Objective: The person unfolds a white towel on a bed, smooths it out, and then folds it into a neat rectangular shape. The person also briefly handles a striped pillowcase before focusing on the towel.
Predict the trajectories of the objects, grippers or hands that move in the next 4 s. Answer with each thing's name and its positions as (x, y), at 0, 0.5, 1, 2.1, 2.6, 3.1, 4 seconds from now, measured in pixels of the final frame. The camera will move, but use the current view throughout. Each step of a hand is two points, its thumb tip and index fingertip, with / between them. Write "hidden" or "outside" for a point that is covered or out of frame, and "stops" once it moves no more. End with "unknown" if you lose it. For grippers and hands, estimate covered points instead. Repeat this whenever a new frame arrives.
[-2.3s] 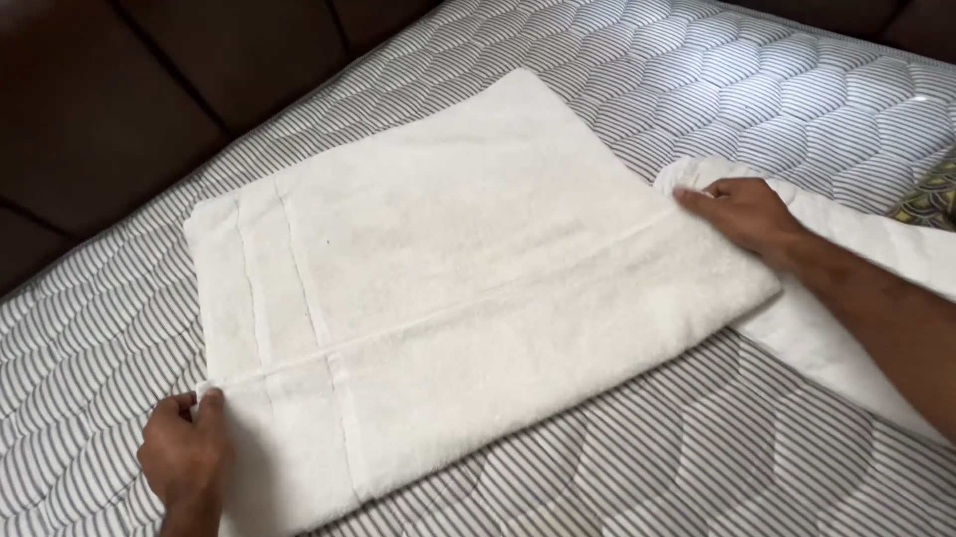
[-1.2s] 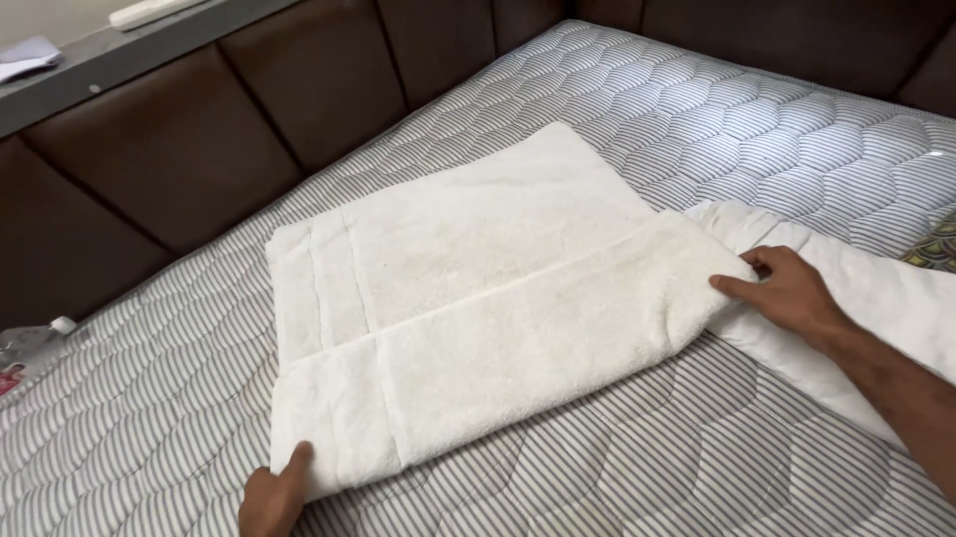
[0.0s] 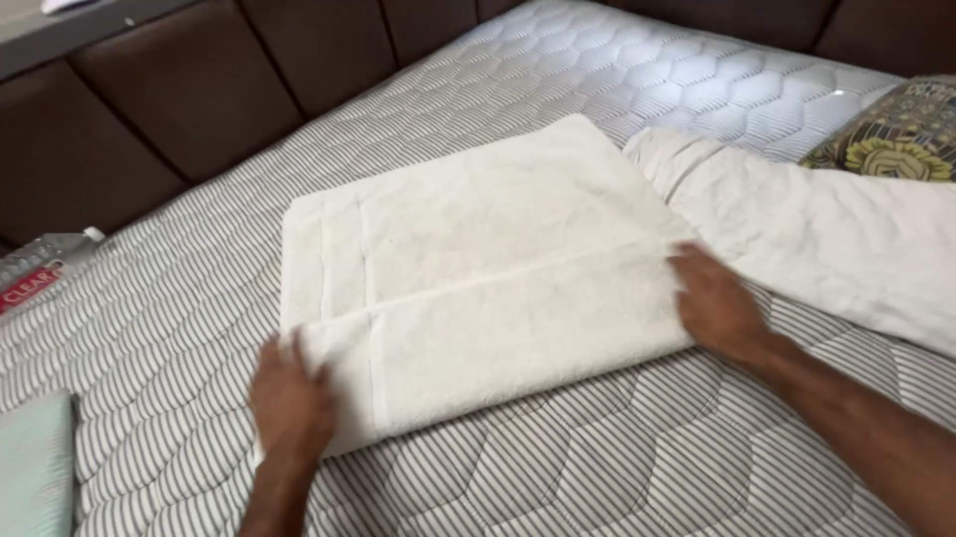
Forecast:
left hand: (331, 365)/(290, 334) (368, 356)/(337, 334) (354, 344)/(317, 332) (335, 330)/(309, 316) (324, 307)/(324, 312) (383, 245)/(380, 247) (381, 358)/(335, 344)
right hand: (685, 314)/(704, 269) (598, 299)/(615, 253) (603, 301)/(615, 251) (605, 310)/(616, 262) (600, 309)/(608, 257) (604, 310)/(614, 264) (615, 300)/(627, 249)

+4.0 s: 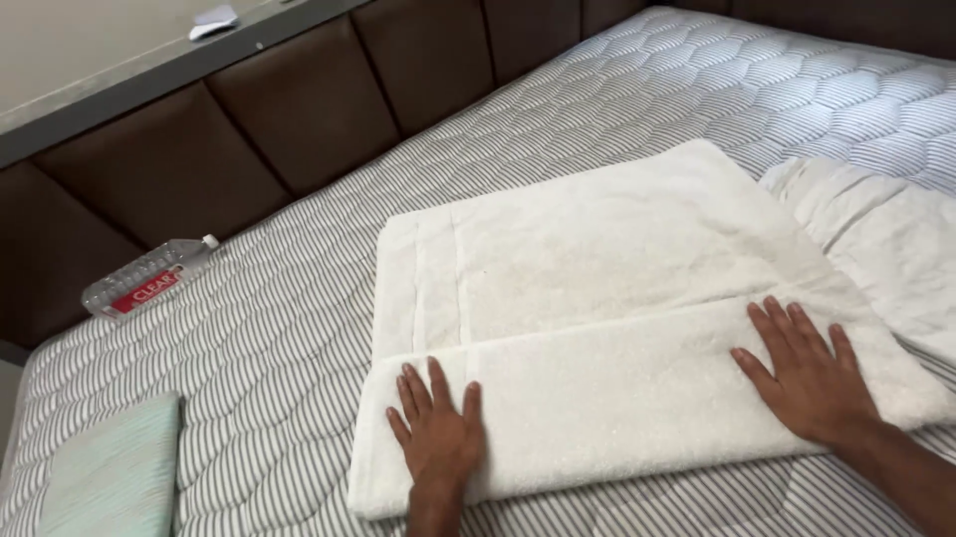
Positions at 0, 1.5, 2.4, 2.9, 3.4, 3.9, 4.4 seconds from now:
white towel: (612, 321) (586, 312) (584, 354) (598, 331) (605, 328) (586, 272) (585, 276)
left hand: (479, 388)/(433, 365) (416, 392)/(378, 376) (295, 418)/(282, 401) (338, 374)/(337, 380) (357, 394)/(334, 397) (359, 278)/(351, 289) (373, 266)/(356, 278)
right hand: (739, 359)/(757, 303) (784, 416)/(785, 340) outside/(916, 368) (931, 271)/(918, 254) (867, 288)/(897, 304) (811, 195)/(821, 198) (771, 186)/(805, 180)

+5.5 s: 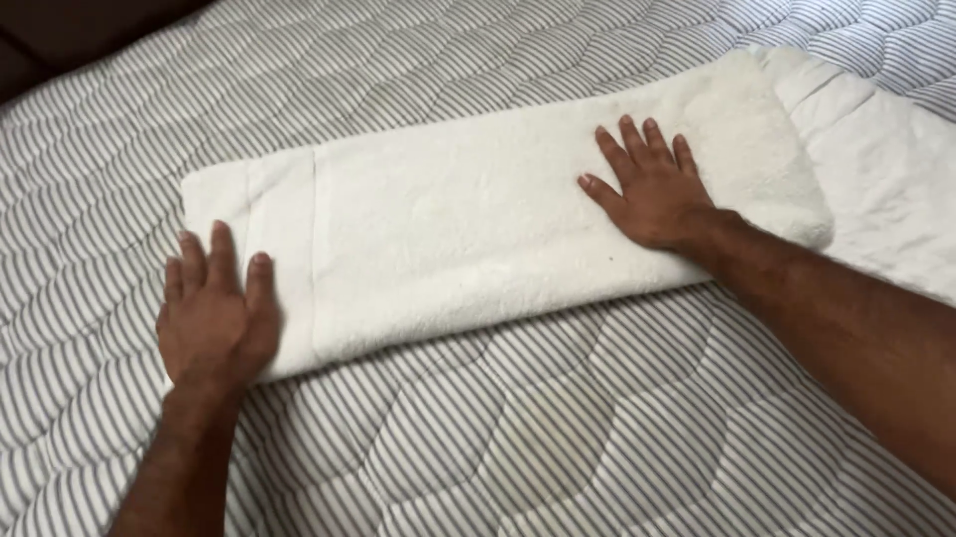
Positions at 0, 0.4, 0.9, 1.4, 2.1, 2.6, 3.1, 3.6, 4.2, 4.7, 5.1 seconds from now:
white towel: (493, 221) (493, 221) (493, 221) (498, 254) (510, 329) (492, 375) stops
left hand: (263, 261)/(214, 230) (230, 360)/(158, 389) (267, 353)/(211, 389) (237, 369)/(163, 396) (207, 418)/(97, 436) (496, 384)/(467, 324) (479, 395)/(459, 365) (420, 357)/(420, 355) (503, 355)/(462, 304) (364, 333)/(298, 311) (354, 329)/(292, 310)
right hand: (584, 183)/(603, 129) (591, 239)/(613, 180) (598, 258)/(617, 200) (596, 278)/(613, 204) (664, 385)/(633, 315) (627, 400)/(620, 360) (625, 385)/(628, 379) (647, 373)/(637, 367) (611, 393)/(622, 353) (587, 314)/(619, 251) (588, 315)/(617, 251)

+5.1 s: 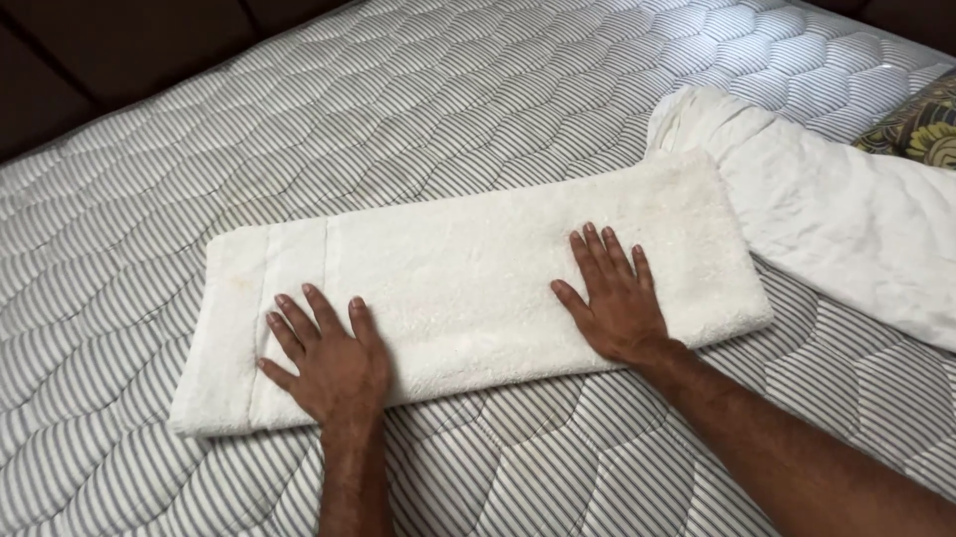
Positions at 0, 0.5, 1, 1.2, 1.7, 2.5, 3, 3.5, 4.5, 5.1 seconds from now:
white towel: (471, 288) (471, 288) (471, 288) (450, 281) (440, 297) (560, 272) (562, 282) (576, 271) (558, 266) (558, 266)
left hand: (357, 305)/(302, 293) (237, 371)/(162, 397) (180, 408)/(180, 427) (188, 391)/(217, 376) (221, 323)/(218, 295) (407, 295)/(352, 245) (463, 321)/(426, 264) (499, 309)/(452, 257) (512, 308)/(468, 287) (510, 315)/(469, 277)
right hand: (556, 287)/(578, 234) (551, 287)/(572, 236) (354, 299)/(374, 241) (311, 310)/(323, 258) (330, 266)/(328, 262) (461, 285)/(448, 274) (447, 219)/(471, 215) (480, 214)/(507, 183) (370, 272)/(371, 222) (372, 265)/(382, 205)

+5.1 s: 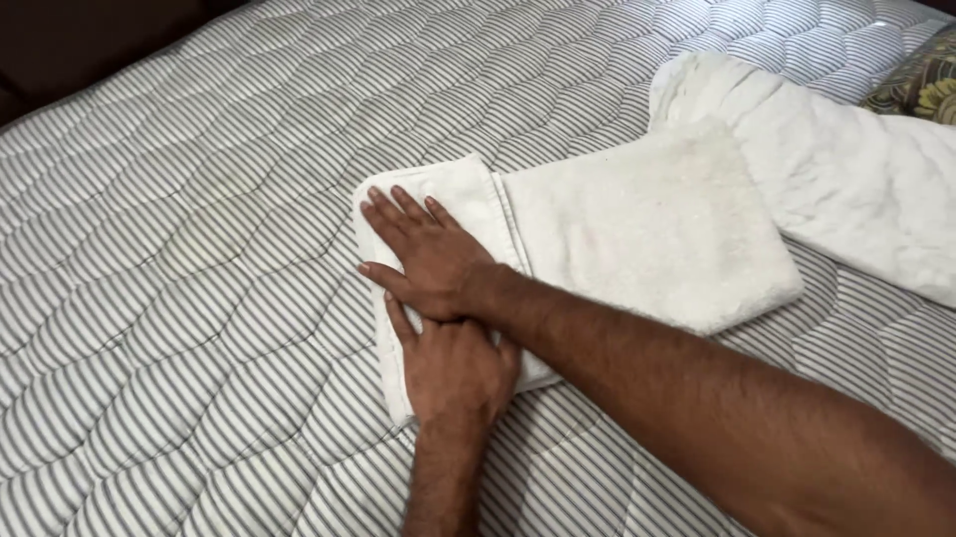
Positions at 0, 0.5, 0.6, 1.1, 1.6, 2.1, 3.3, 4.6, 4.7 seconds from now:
white towel: (575, 261) (575, 261) (575, 261) (575, 261) (575, 261) (575, 261) (577, 272) (603, 276) (607, 273)
left hand: (512, 315)/(464, 276) (508, 329)/(456, 276) (507, 327)/(454, 268) (511, 310)/(450, 267) (504, 314)/(445, 266) (506, 312)/(462, 257) (455, 357)/(439, 289) (653, 222)/(605, 194) (658, 223)/(610, 194)
right hand: (360, 270)/(364, 204) (415, 272)/(424, 211) (410, 276)/(423, 210) (416, 270)/(416, 214) (447, 278)/(439, 222) (570, 295)/(572, 242) (733, 219)/(718, 224) (884, 131)/(844, 131) (849, 123)/(809, 117)

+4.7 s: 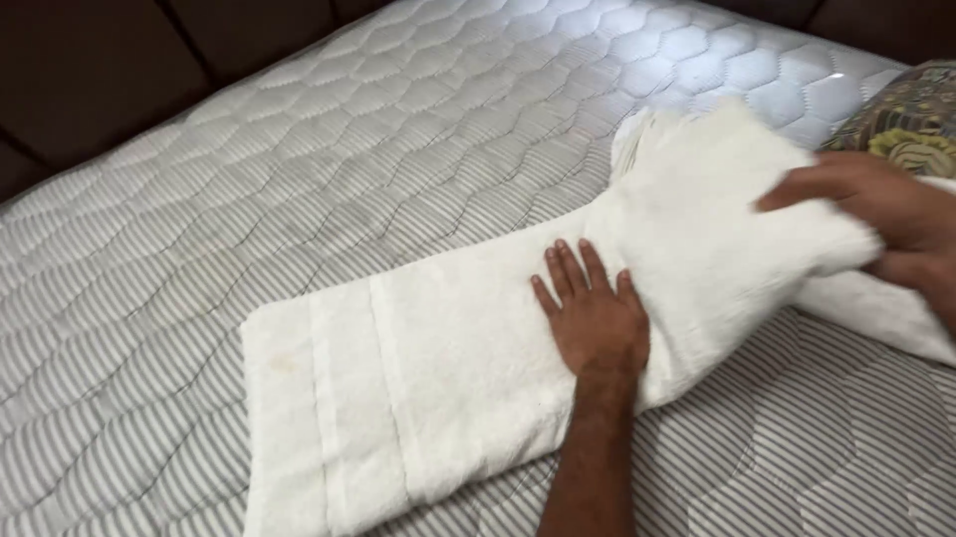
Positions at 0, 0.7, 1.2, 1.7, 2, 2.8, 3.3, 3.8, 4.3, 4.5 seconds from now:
white towel: (568, 325) (461, 346) (408, 353) (408, 380) stops
left hand: (624, 273)/(580, 244) (404, 321)/(384, 318) (306, 355)/(274, 341) (295, 381)/(223, 344) (363, 356)/(313, 316) (353, 348)/(297, 307) (335, 368)/(280, 337) (345, 375)/(284, 341) (339, 400)/(284, 375) (338, 399)/(280, 372)
right hand: (782, 184)/(754, 175) (398, 431)/(405, 370) (431, 337)/(430, 277) (436, 406)/(422, 330) (448, 410)/(434, 333) (415, 333)/(436, 275) (421, 334)/(433, 269) (445, 379)/(457, 300) (461, 386)/(472, 308) (476, 406)/(488, 325)

